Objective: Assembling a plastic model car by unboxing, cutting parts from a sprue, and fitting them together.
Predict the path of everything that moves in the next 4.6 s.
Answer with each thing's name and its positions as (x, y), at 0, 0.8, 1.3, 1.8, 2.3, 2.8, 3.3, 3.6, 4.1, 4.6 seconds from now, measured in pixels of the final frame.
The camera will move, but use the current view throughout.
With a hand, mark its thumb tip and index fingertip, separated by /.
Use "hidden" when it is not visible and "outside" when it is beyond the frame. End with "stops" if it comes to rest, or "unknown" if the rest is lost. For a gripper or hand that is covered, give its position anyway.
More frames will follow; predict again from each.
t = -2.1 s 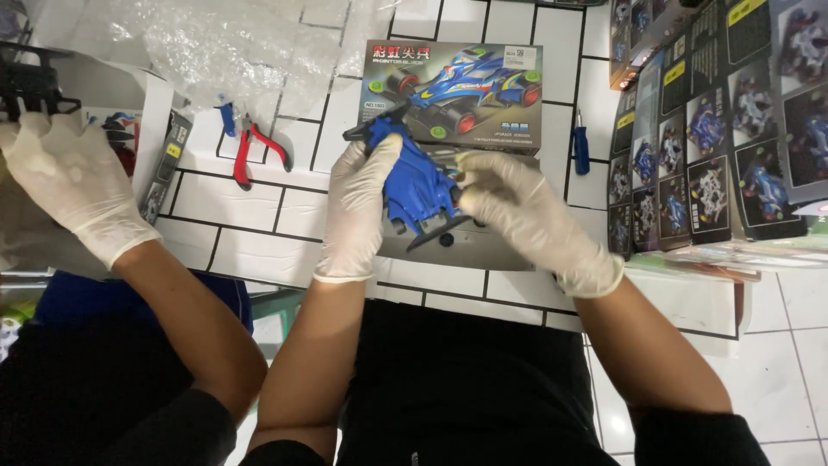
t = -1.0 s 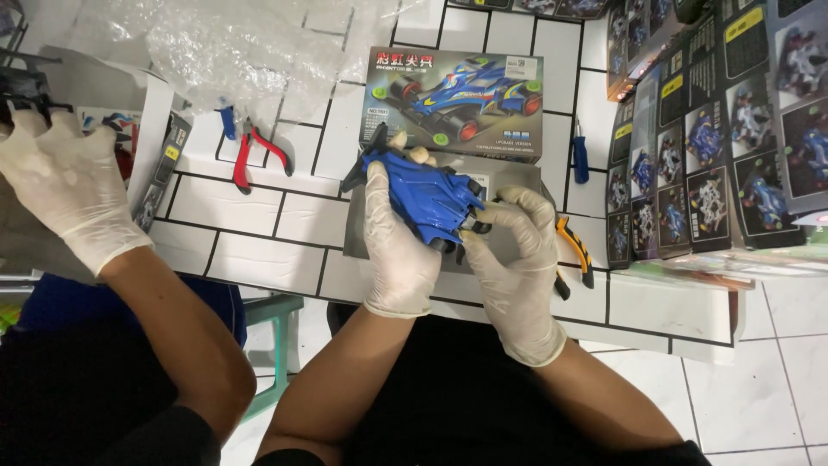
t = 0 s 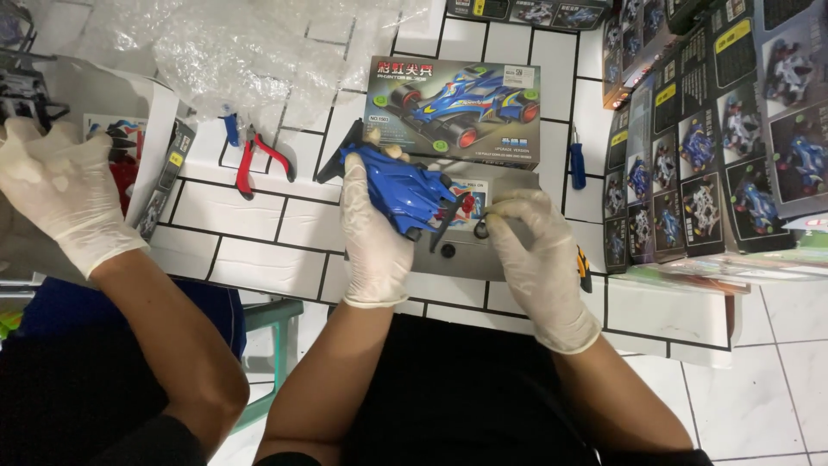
blue car body shell: (406, 190) (439, 187) (508, 177) (496, 192) (545, 183) (475, 200) (472, 200) (494, 196) stops
black car chassis with motor: (400, 198) (410, 200) (393, 187) (397, 193) (392, 197) (383, 196) (422, 200) (460, 213) (463, 216) (471, 224)
black battery holder clip: hidden hidden hidden hidden hidden hidden (419, 200) (459, 211) (462, 209) (466, 215)
metal axle with black wheel: hidden hidden hidden hidden hidden hidden (413, 245) (445, 258) hidden hidden
left hand: (358, 149)/(382, 143) (369, 146)/(383, 145) (402, 136)/(404, 131) (393, 159)/(360, 107) (395, 167)/(359, 116) (380, 167)/(349, 121) (410, 164)/(390, 136) (454, 175)/(436, 144) (457, 209)/(456, 193) (444, 238)/(452, 207)
right hand: (484, 219)/(487, 216) (461, 231)/(478, 196) (528, 224)/(547, 190) (501, 245)/(535, 215) (585, 232)/(558, 217) (504, 225)/(506, 190) (490, 231)/(486, 192) (495, 241)/(485, 220) (483, 224)/(483, 188) (480, 222)/(471, 207)

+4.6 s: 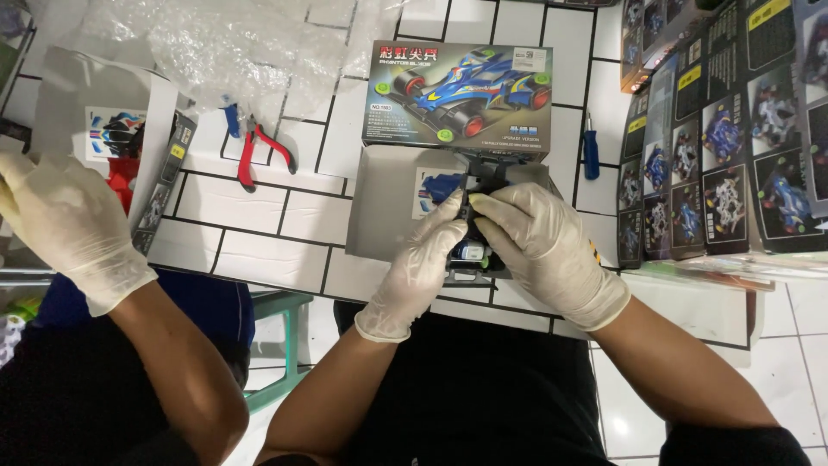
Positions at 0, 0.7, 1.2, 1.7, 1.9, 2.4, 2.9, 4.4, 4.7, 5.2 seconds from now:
black car chassis with motor: (476, 217) (469, 213) (435, 211) (459, 222) (459, 225) (467, 227) (468, 226) (427, 203) (427, 202) (433, 191)
black battery holder clip: (471, 208) (467, 209) (435, 209) hidden hidden hidden hidden (471, 190) (472, 187) hidden
small black wheel rim: hidden hidden (460, 248) hidden hidden hidden hidden (453, 244) (452, 238) (448, 231)
black rubber tire: hidden hidden (460, 248) hidden hidden hidden hidden (453, 244) (452, 238) (448, 231)
left hand: (448, 232)/(456, 200) (441, 227)/(447, 199) (419, 206)/(416, 179) (455, 225)/(459, 185) (454, 232)/(451, 191) (460, 235)/(455, 197) (464, 234)/(465, 196) (414, 211)/(410, 178) (416, 210)/(411, 184) (427, 189)/(436, 158)
right hand: (484, 216)/(475, 201) (482, 211)/(478, 194) (484, 208)/(479, 193) (471, 197)/(462, 177) (470, 195)/(460, 177) (479, 197)/(468, 178) (483, 198)/(468, 179) (483, 179)/(482, 166) (481, 182)/(483, 166) (459, 179)/(453, 161)

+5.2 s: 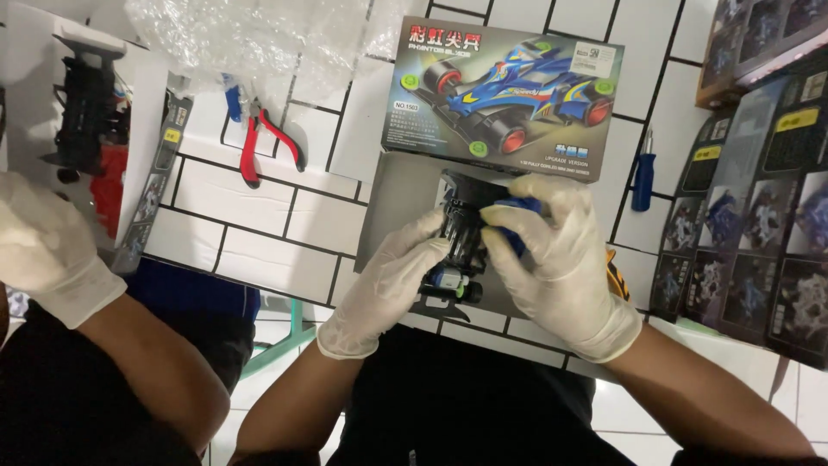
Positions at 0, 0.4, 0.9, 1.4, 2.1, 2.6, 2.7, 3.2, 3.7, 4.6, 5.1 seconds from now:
black car chassis with motor: (459, 242) (459, 246) (453, 240) (442, 237) (433, 225) (428, 209) (428, 210) (437, 210) (441, 210) (465, 213) (429, 190)
small black wheel rim: (472, 293) (477, 298) (462, 291) (457, 286) (464, 272) (468, 245) (469, 247) (480, 247) (483, 249) (512, 262) (547, 248)
black rubber tire: (472, 293) (477, 298) (462, 291) (457, 286) (464, 272) (468, 245) (469, 247) (480, 247) (483, 249) (515, 263) (549, 250)
left hand: (453, 241)/(466, 201) (446, 250)/(463, 210) (446, 250)/(461, 209) (432, 241)/(458, 208) (423, 231)/(449, 222) (408, 221)/(408, 189) (406, 223)/(403, 193) (444, 235)/(444, 198) (465, 219)/(463, 202) (459, 204)/(456, 206) (428, 195)/(410, 185)
right hand: (490, 228)/(487, 212) (472, 218)/(469, 216) (486, 216)/(487, 214) (488, 233)/(480, 224) (485, 221)/(487, 219) (472, 256)/(469, 226) (468, 268)/(464, 220) (462, 264)/(462, 231) (459, 262)/(457, 238) (502, 257)/(509, 277) (533, 265)/(514, 241)

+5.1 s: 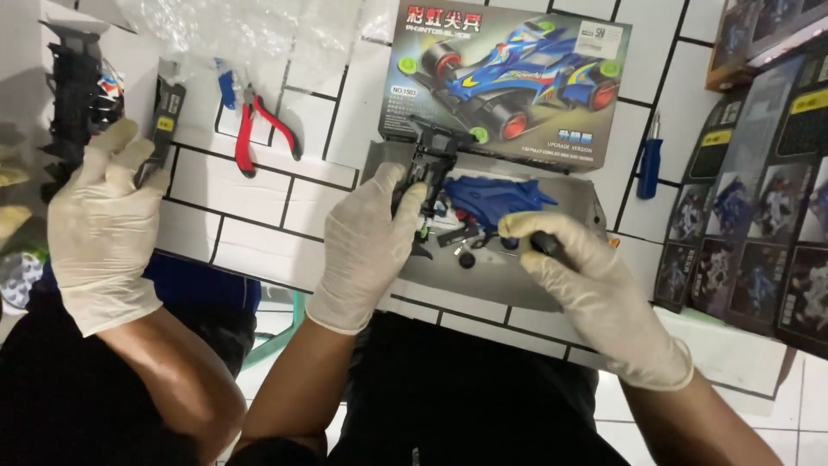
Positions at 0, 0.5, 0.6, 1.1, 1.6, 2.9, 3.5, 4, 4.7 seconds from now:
small black wheel rim: (543, 242) (507, 240) (513, 245) (507, 239) (507, 238) (498, 240) (499, 243) (498, 239) (493, 237)
black rubber tire: (546, 243) (508, 240) (517, 247) (510, 240) (507, 236) (499, 238) (500, 241) (499, 236) (493, 235)
left hand: (422, 186)/(405, 177) (485, 247)/(506, 226) (505, 251)/(521, 232) (506, 246)/(535, 233) (496, 247)/(521, 221) (488, 253)/(508, 226) (488, 247)/(520, 230) (495, 252)/(515, 227) (487, 249)/(514, 239)
right hand: (529, 259)/(510, 234) (500, 258)/(513, 230) (496, 259)/(516, 242) (507, 245)/(510, 229) (515, 243)/(511, 233) (512, 246)/(505, 237) (506, 247)/(501, 235) stops

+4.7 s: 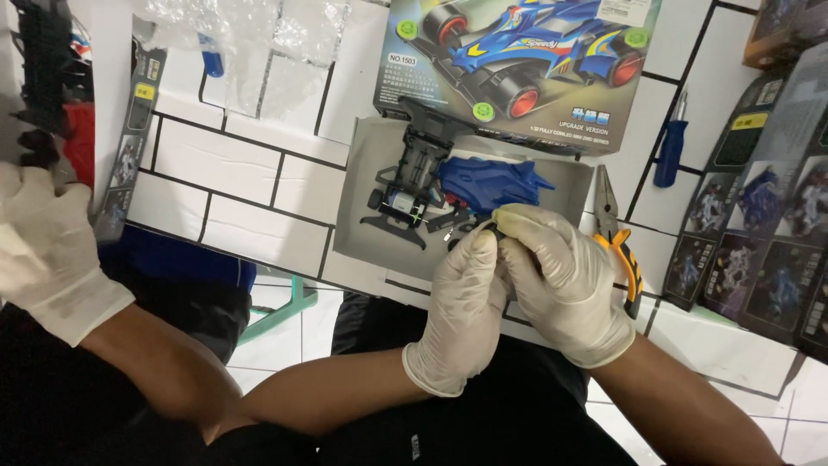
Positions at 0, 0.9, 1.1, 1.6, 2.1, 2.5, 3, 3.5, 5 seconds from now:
black car chassis with motor: (417, 171) (417, 171) (417, 171) (417, 171) (421, 164) (411, 182) (421, 175) (372, 169) (438, 244)
small black wheel rim: (494, 229) (488, 222) (479, 201) hidden hidden hidden hidden hidden hidden
black rubber tire: (494, 229) (488, 219) (492, 235) (503, 272) stops
left hand: (487, 242)/(518, 233) (486, 228)/(501, 222) (487, 216)/(496, 192) (421, 203)/(432, 168) (412, 180)/(385, 123) (407, 181)/(408, 174) (423, 172)/(430, 158) (398, 168)/(405, 153) (428, 228)/(401, 142)
right hand: (508, 233)/(506, 219) (506, 229)/(500, 213) (530, 219)/(524, 205) (540, 227)/(505, 208) (539, 214)/(508, 204) (530, 232)/(510, 210) (454, 237)/(463, 183) (439, 251)/(482, 174) (515, 230)/(500, 182)

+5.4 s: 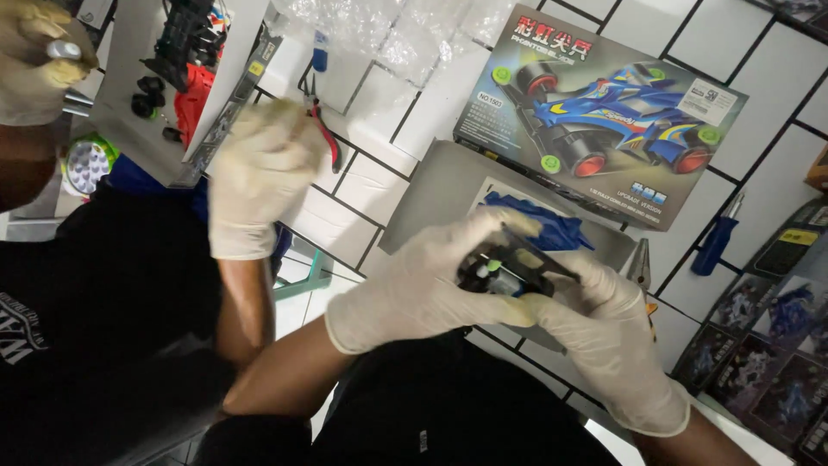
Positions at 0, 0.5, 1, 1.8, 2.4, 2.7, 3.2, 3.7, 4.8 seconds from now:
black car chassis with motor: (495, 278) (490, 282) (493, 278) (457, 224) (457, 227) (452, 235) stops
metal axle with black wheel: hidden hidden (561, 298) (610, 264) (588, 261) (590, 273) (553, 312) (550, 284) hidden
left hand: (529, 322)/(535, 234) (523, 292)/(533, 257) (531, 273)/(535, 257) (446, 191)/(465, 197) (458, 188)/(448, 140) (512, 241)/(519, 195) (551, 279)/(583, 298) (545, 293)/(550, 283) (480, 256)/(499, 244)
right hand: (520, 306)/(527, 254) (537, 294)/(523, 283) (549, 287)/(541, 296) (597, 267)/(588, 253) (570, 275)/(586, 246) (589, 293)/(583, 264) (569, 307)/(526, 328) (564, 297)/(568, 276) (590, 331)/(558, 349)

